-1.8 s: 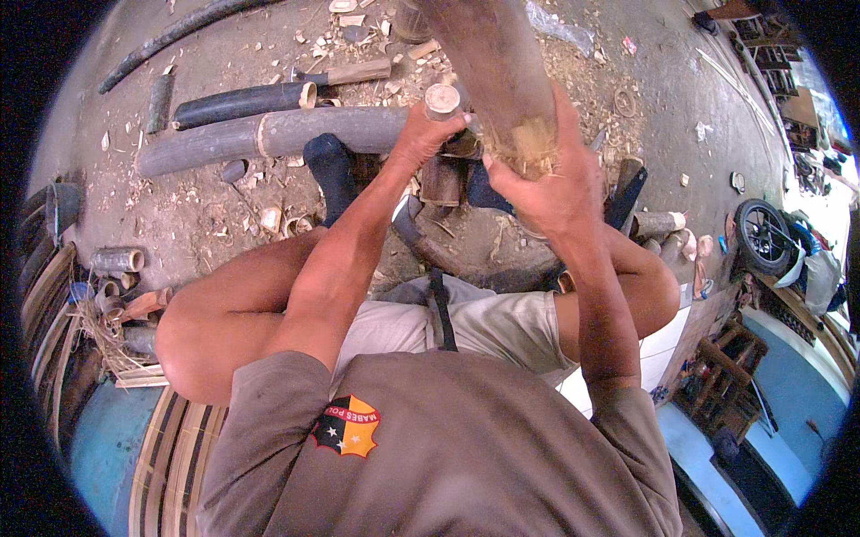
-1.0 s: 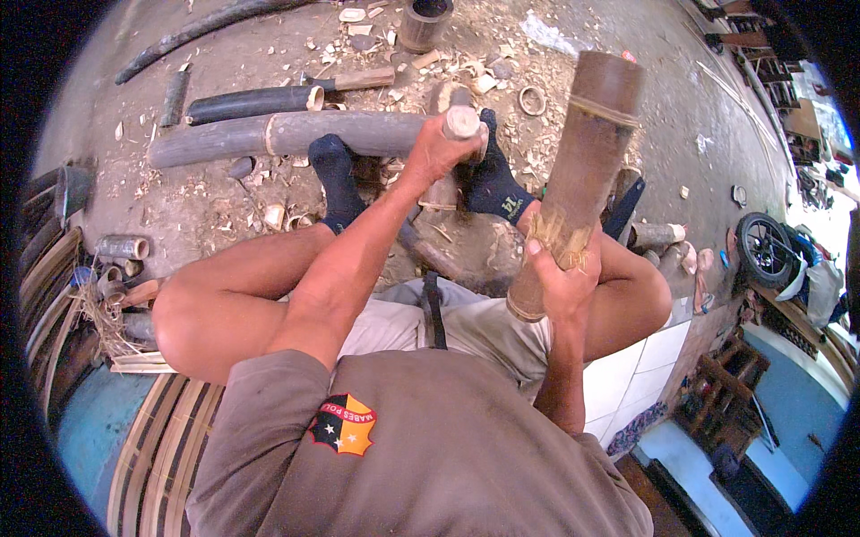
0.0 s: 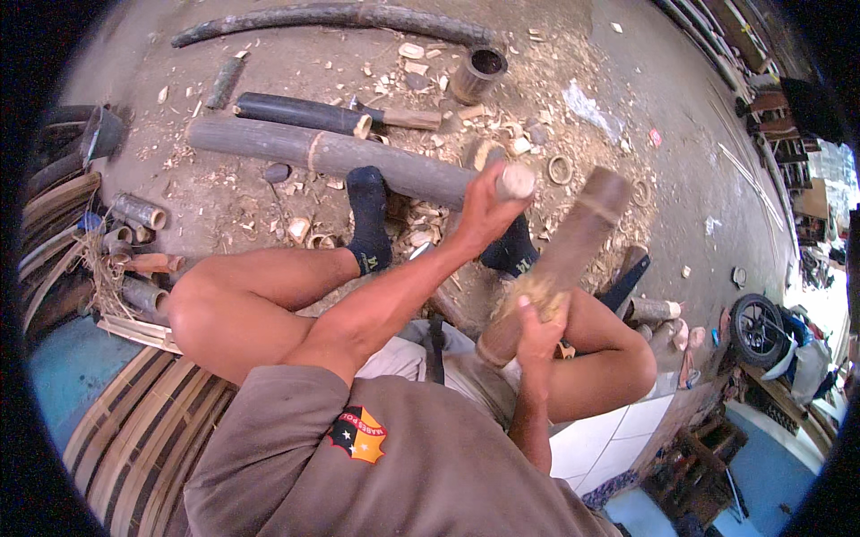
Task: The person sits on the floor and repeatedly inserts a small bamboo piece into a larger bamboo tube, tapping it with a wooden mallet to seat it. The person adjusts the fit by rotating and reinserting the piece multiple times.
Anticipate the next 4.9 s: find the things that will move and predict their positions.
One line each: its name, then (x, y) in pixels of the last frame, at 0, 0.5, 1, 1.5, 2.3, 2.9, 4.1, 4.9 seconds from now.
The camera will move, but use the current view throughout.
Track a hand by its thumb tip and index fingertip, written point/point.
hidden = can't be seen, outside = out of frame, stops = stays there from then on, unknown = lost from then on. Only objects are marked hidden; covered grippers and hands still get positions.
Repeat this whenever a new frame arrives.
brown bamboo mallet: (560, 264) (591, 186) (582, 192) (571, 191) (569, 196) stops
wooden-handled chisel: (508, 185) (424, 124) (364, 75) stops
large grey-brown bamboo tube with a hole: (347, 157) (347, 157) (347, 157) (347, 157) (347, 157) (345, 154) (260, 32) (274, 31)
short black bamboo piece: (304, 114) (304, 114) (291, 109) (295, 111) (549, 192) (571, 315) (506, 395) (472, 410)
left hand: (534, 200)/(519, 186) (418, 130)/(426, 112) (329, 133)/(338, 108) (340, 135)/(351, 116) (630, 147)/(661, 120) (400, 193)/(425, 147) (266, 137)/(198, 36) (259, 125)/(216, 21)
right hand: (523, 295)/(554, 278) (580, 223)/(614, 202) (562, 225)/(601, 206) (562, 223)/(598, 199) (489, 233)/(516, 187) (537, 345)/(528, 333) (481, 346)/(558, 293) (498, 348)/(582, 305)

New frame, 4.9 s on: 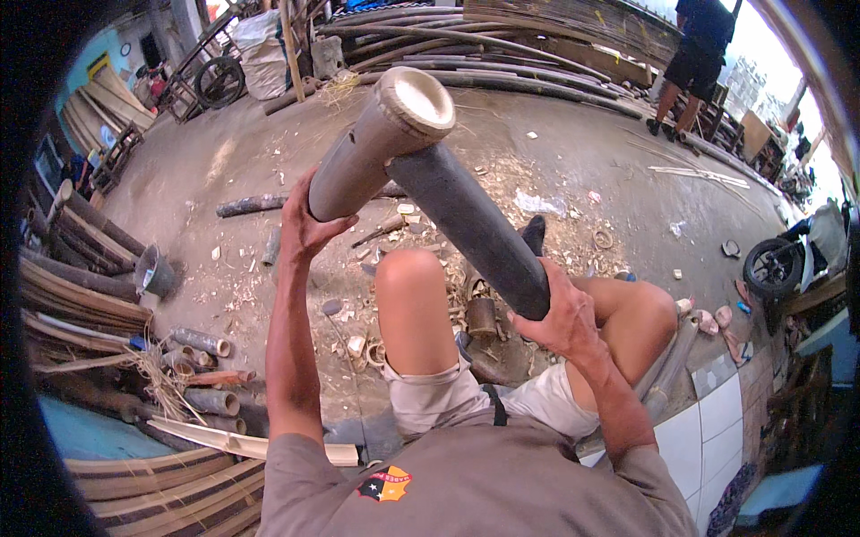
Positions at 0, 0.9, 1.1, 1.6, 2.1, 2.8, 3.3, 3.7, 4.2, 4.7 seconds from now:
large grey-brown bamboo tube with a hole: (344, 181) (345, 215) (338, 220) (375, 303) (378, 317) (378, 320) (383, 319) (379, 322) (376, 315) (355, 248)
short black bamboo piece: (473, 228) (497, 243) (507, 259) (551, 324) (527, 316) (505, 250) (493, 223) (526, 185) (530, 311) (497, 288)
left hand: (355, 218)/(323, 167) (292, 233)/(310, 217) (281, 234)/(297, 218) (349, 283)/(348, 293) (361, 294)/(354, 314) (357, 305)/(364, 307) (359, 302)/(363, 307) (357, 303)/(363, 308) (355, 294)/(358, 300) (315, 249)/(333, 245)
right hand: (516, 314)/(542, 255) (523, 313)/(549, 268) (536, 328)/(559, 288) (558, 368)/(568, 350) (542, 350)/(549, 331) (522, 267)/(531, 238) (495, 214)/(511, 198) (558, 188)/(585, 168) (572, 331)/(561, 332) (497, 337)/(504, 321)

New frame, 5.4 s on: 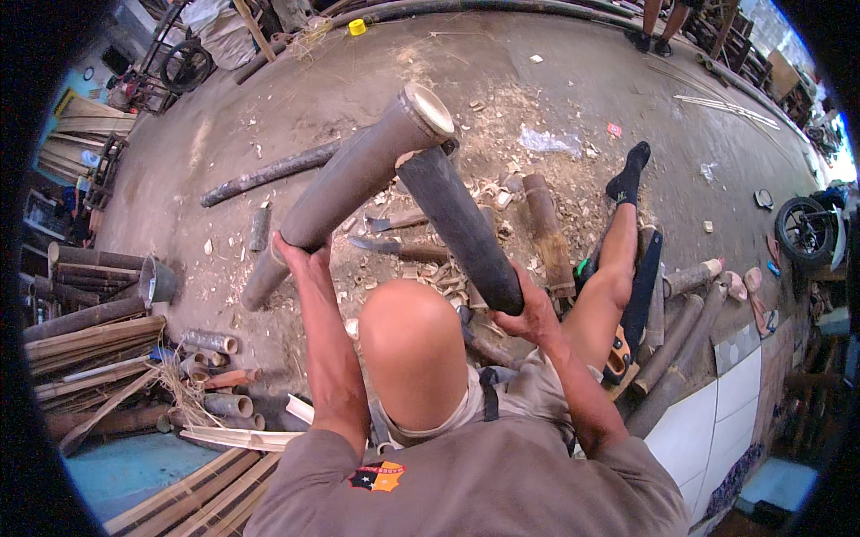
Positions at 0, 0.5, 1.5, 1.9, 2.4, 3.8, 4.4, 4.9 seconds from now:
large grey-brown bamboo tube with a hole: (325, 204) (333, 201) (364, 217) (364, 232) (365, 246) (381, 256) (377, 250) (367, 250)
short black bamboo piece: (464, 235) (499, 215) (536, 250) stops
left hand: (270, 231)/(292, 219) (288, 219)/(297, 200) (326, 226)/(335, 207) (288, 248)/(309, 220) (290, 255)/(314, 230) (333, 274)/(365, 256) (328, 261)/(360, 246) (323, 265)/(357, 247)
right hand: (494, 314)/(510, 258) (503, 261)/(518, 228) (533, 130)/(538, 132) (561, 165)/(554, 172) (573, 196)/(561, 190) (572, 218)/(561, 211) (573, 195)/(561, 195) (572, 186)/(559, 189)

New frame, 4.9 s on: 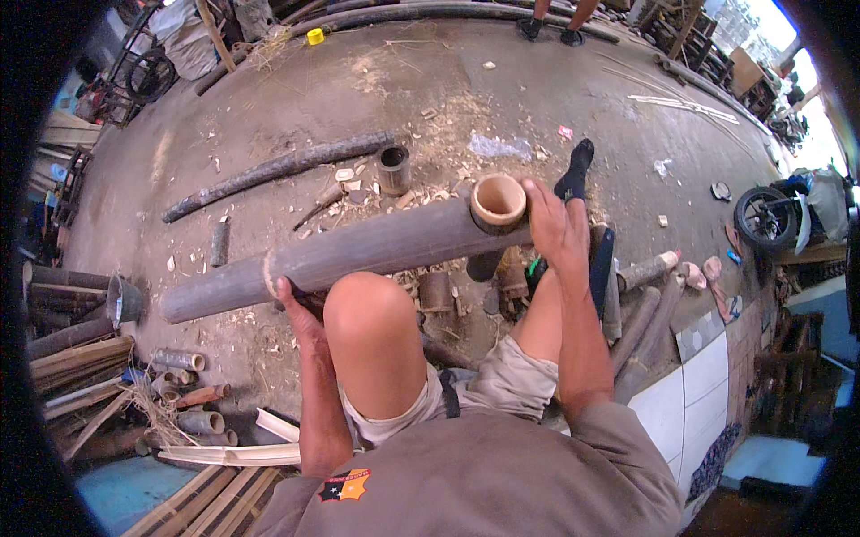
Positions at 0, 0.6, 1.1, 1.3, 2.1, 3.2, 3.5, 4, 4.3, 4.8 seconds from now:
large grey-brown bamboo tube with a hole: (328, 258) (348, 248) (306, 201) (302, 225) (418, 352) (315, 281) (324, 269) (336, 278) (335, 285) (344, 290)
short black bamboo piece: (489, 248) (489, 248) (514, 235) (524, 239) (556, 182) (524, 271) (523, 281) (516, 292) (501, 298) (483, 318)
left hand: (285, 273)/(318, 255) (317, 266)/(345, 257) (256, 256)/(257, 216) (241, 277)/(238, 242) (345, 369)/(342, 303) (238, 329)/(275, 278) (248, 304)/(285, 260) (260, 301)/(297, 261) (261, 304)/(295, 265) (280, 299)/(314, 269)
right hand: (526, 191)/(515, 193) (527, 203)/(517, 201) (588, 151)/(557, 166) (610, 151)/(576, 162) (634, 152)/(615, 132) (516, 328)/(536, 268) (503, 340)/(519, 298) (497, 349)/(516, 307) (488, 357)/(509, 315) (479, 361)/(511, 305)

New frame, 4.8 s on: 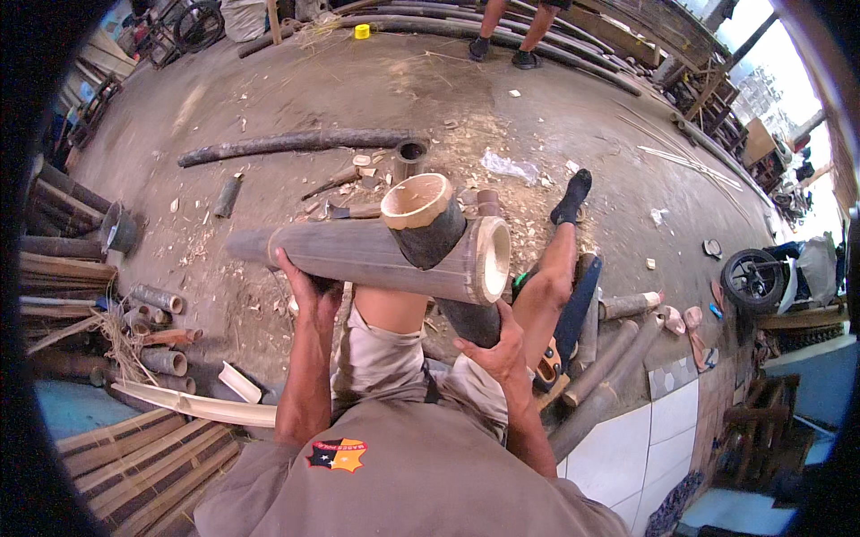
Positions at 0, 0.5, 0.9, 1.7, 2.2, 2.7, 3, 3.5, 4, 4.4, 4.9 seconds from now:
large grey-brown bamboo tube with a hole: (339, 251) (338, 257) (339, 239) (374, 282) (353, 184) (341, 226) (335, 254) (329, 249) (326, 263) (323, 259) (324, 266)
short black bamboo piece: (462, 306) (471, 317) (519, 241) (540, 210) (515, 202) (462, 252) (448, 299) (440, 264) (437, 270) (431, 257) (436, 260)
left hand: (275, 250)/(312, 232) (268, 245)/(294, 235) (234, 240)/(271, 196) (211, 340)/(231, 256) (239, 215)/(264, 191) (296, 221)/(309, 228) (338, 249)/(304, 240) (381, 274)/(395, 232) (380, 292)/(388, 253) (379, 279)/(385, 242) (378, 293)/(384, 257)
right hand: (453, 342)/(491, 293) (457, 345)/(493, 303) (599, 285)/(566, 248) (617, 247)/(582, 216) (575, 216)/(583, 167) (455, 301)/(476, 291) (441, 325)/(451, 321) (470, 247)/(489, 226) (453, 268)/(457, 268) (449, 260)/(455, 260) (451, 267)/(451, 274)

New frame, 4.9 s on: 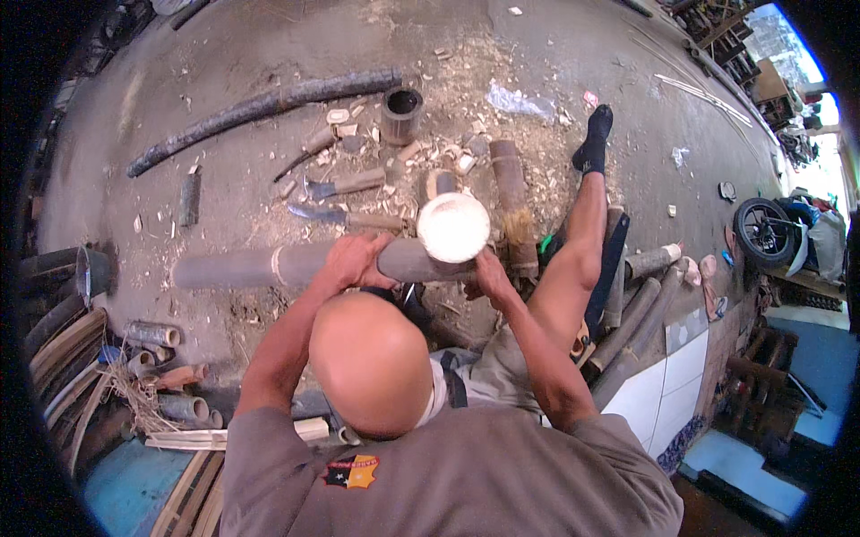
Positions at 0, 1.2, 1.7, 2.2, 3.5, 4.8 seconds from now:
large grey-brown bamboo tube with a hole: (320, 263) (316, 235) (320, 243) (296, 242) (391, 321) (391, 296)
short black bamboo piece: (451, 235) (461, 268) (460, 280) (457, 266) (644, 286) (614, 251)
left hand: (390, 286)/(389, 239) (386, 243)/(384, 193) (369, 243)/(355, 251) (290, 244)/(308, 263) (643, 387)/(648, 295) (626, 295)/(615, 227)
right hand: (471, 243)/(468, 243) (506, 275)/(480, 214) (459, 326)/(466, 316) (459, 333)/(477, 303) (613, 323)/(694, 304) (638, 318)/(697, 304)

